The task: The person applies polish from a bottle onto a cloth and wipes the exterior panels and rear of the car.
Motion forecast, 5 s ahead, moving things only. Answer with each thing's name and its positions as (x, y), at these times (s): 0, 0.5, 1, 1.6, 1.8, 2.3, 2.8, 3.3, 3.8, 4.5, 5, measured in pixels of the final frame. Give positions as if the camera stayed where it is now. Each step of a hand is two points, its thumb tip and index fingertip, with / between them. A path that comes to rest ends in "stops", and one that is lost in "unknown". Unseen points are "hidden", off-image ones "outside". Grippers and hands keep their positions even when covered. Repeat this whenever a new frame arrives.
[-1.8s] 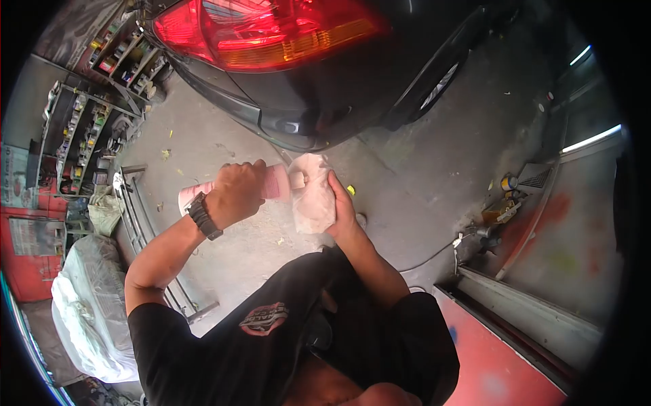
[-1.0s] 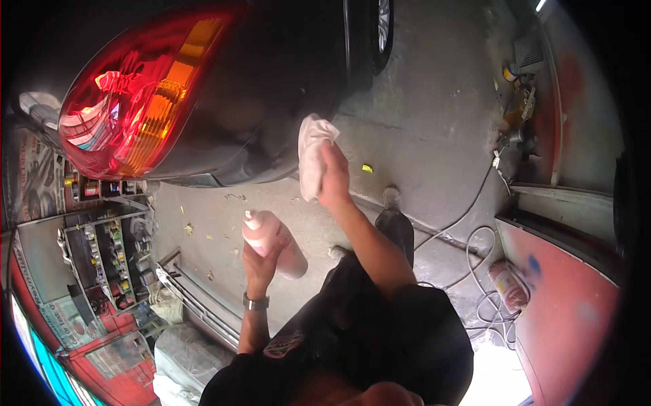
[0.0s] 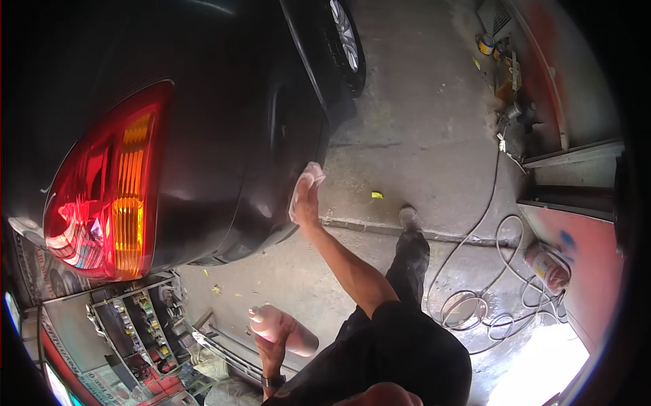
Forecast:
pink polish bottle: (284, 330) (295, 333) (286, 343) (285, 346) (287, 354) (277, 366) (291, 371) (300, 371) (293, 368) (294, 364) (300, 370)
white polishing cloth: (305, 191) (293, 77) (301, 158) (294, 126) (280, 116) (250, 241) (288, 232) (284, 230) (256, 238) (260, 239) (299, 219)
left hand: (289, 326)/(277, 319) (299, 328)/(287, 322) (291, 338)/(280, 332) (289, 340)/(278, 335) (291, 350)/(283, 345) (283, 363)/(273, 357) (292, 367)/(285, 364) (301, 368)/(294, 367) (295, 366)/(286, 362) (296, 362)/(288, 359) (302, 368)/(295, 366)
right hand: (309, 161)/(315, 153) (281, 82)/(286, 73) (291, 164)/(298, 147) (282, 134)/(288, 121) (271, 124)/(274, 102) (254, 256)/(252, 253) (294, 229)/(280, 239) (293, 231)/(280, 234) (272, 247)/(262, 245) (271, 245)/(261, 245) (303, 218)/(294, 227)

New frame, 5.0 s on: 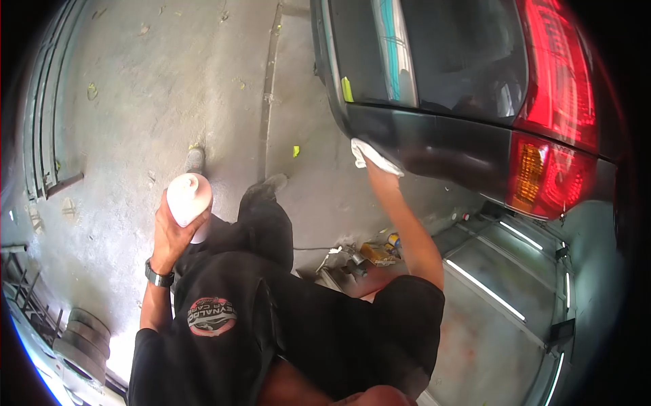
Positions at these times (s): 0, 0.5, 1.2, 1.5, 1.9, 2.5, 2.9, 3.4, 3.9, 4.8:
pink polish bottle: (191, 206) (200, 201) (211, 210) (201, 208) (166, 180) (82, 139) (63, 46) hidden hidden hidden
white polishing cloth: (374, 157) (468, 152) (457, 178) (443, 189) (373, 193) (216, 104) (176, 16) hidden hidden hidden
left hand: (207, 211)/(184, 187) (221, 210)/(200, 177) (228, 221)/(206, 182) (222, 220)/(194, 178) (184, 200)/(164, 147) (93, 162)/(91, 114) (73, 41)/(75, 22) unknown
right hand: (376, 163)/(362, 145) (447, 163)/(456, 159) (443, 160)/(474, 179) (457, 190)/(452, 181) (402, 208)/(393, 178) (256, 83)/(229, 62) outside unknown

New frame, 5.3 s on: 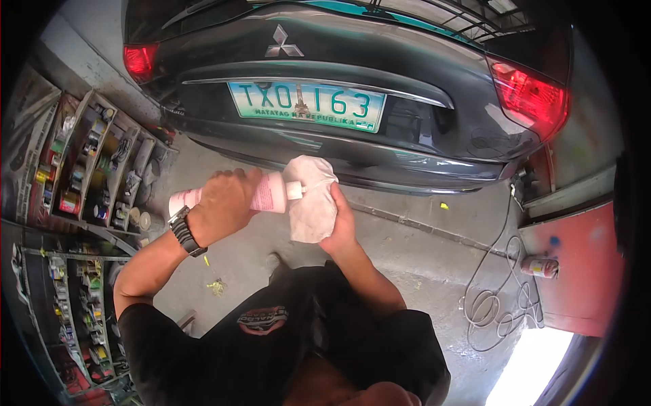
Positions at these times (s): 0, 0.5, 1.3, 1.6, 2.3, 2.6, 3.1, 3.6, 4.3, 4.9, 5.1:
pink polish bottle: (234, 199) (221, 203) (245, 213) (240, 221) (242, 216) (251, 212) (254, 207) (251, 214) (240, 216) (251, 209) (270, 205)
white polishing cloth: (311, 199) (288, 205) (357, 49) (361, 53) (435, 83) (384, 59) (416, 63) (357, 47) (469, 89) (488, 105) (437, 67)
left hand: (252, 208)/(253, 178) (236, 214)/(234, 186) (255, 218)/(244, 192) (252, 224)/(241, 199) (257, 221)/(247, 193) (263, 220)/(253, 194) (270, 212)/(259, 188) (265, 217)/(253, 195) (255, 222)/(243, 195) (264, 216)/(259, 190) (283, 214)/(280, 188)
right hand: (335, 184)/(309, 175) (312, 188)/(291, 179) (345, 73)/(353, 60) (341, 67)/(353, 58) (392, 86)/(403, 81) (366, 88)/(370, 80) (400, 91)/(400, 83) (349, 75)/(353, 72) (428, 79)/(448, 71) (462, 94)/(477, 86) (412, 80)/(427, 68)

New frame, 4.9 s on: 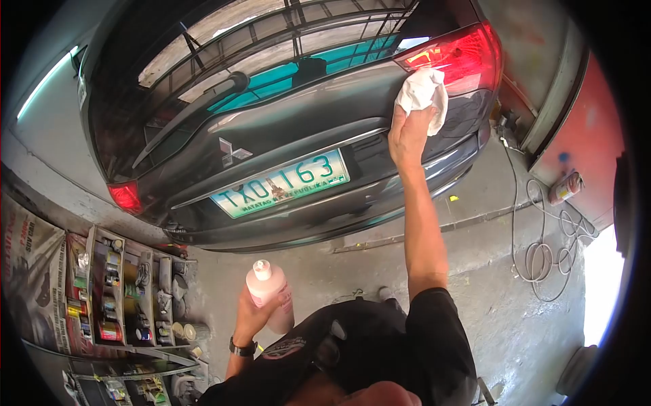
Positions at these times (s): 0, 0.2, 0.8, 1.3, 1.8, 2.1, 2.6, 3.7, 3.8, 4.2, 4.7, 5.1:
pink polish bottle: (271, 295) (284, 286) (310, 281) (315, 281) (321, 278) (324, 272) (314, 281) (337, 264) (339, 265) (342, 266) (351, 263) (370, 261)
white polishing cloth: (422, 100) (359, 100) (467, 112) (475, 131) (470, 137) (436, 156) (408, 170) (464, 175) (466, 173) (458, 190) (463, 193) (481, 182)
left hand: (284, 297)/(271, 277) (297, 289)/(286, 269) (320, 283)/(310, 266) (326, 281)/(314, 266) (330, 278)/(316, 260) (332, 275)/(320, 258) (325, 284)/(310, 267) (351, 267)/(331, 251) (352, 268)/(332, 251) (354, 269)/(336, 253) (362, 266)/(346, 250) (378, 263)/(364, 247)
right hand: (394, 107)/(403, 90) (345, 126)/(351, 106) (454, 106)/(452, 109) (475, 123)/(465, 124) (472, 127)/(465, 129) (439, 145)/(446, 145) (402, 163)/(409, 158) (462, 167)/(482, 155) (465, 165)/(482, 148) (454, 185)/(465, 162) (449, 189)/(459, 158) (471, 177)/(470, 149)

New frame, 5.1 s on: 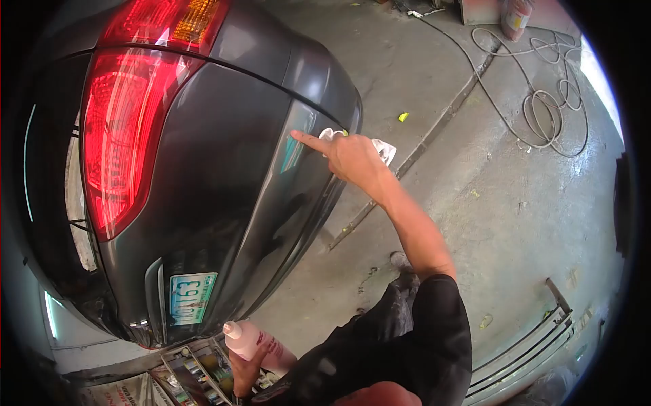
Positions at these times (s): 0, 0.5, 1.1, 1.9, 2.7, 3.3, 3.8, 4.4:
pink polish bottle: (259, 347) (261, 350) (251, 363) (251, 368) (252, 360) stops
white polishing cloth: (357, 149) (353, 156) (234, 226) (293, 145) (298, 141) (290, 166) (309, 130) (256, 190)
left hand: (267, 346)/(253, 334) (270, 351)/(252, 337) (257, 363)/(241, 351) (257, 366)/(248, 358) (258, 359)/(245, 348) (260, 359)/(247, 347) (261, 364)/(250, 353) (261, 364)/(252, 353)
right hand: (337, 153)/(296, 130) (346, 148)/(356, 120) (221, 225)/(251, 194) (281, 144)/(301, 119) (284, 147)/(299, 120) (283, 172)/(290, 141) (298, 133)/(310, 103) (241, 186)/(265, 153)

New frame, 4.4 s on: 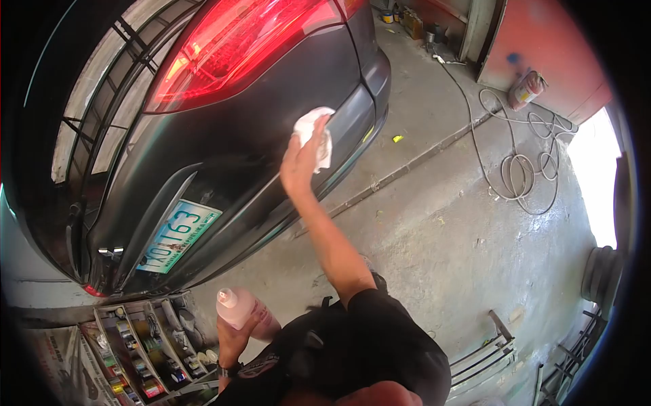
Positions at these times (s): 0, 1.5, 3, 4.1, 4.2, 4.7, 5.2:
pink polish bottle: (247, 314) (212, 345) (215, 360) (215, 349) (208, 353) (186, 374) (178, 367)
white polishing cloth: (313, 138) (221, 182) (178, 281) (273, 202) (234, 238) (174, 281) (159, 291)
left hand: (257, 317)/(246, 304) (219, 344)/(209, 333) (219, 359)/(210, 352) (220, 350)/(210, 340) (212, 355)/(204, 345) (188, 373)/(181, 367) (178, 366)/(175, 361)
right hand: (302, 129)/(333, 112) (211, 203)/(198, 178) (182, 289)/(169, 286) (257, 214)/(262, 193) (227, 252)/(220, 234) (184, 293)/(168, 287) (167, 299)/(156, 296)

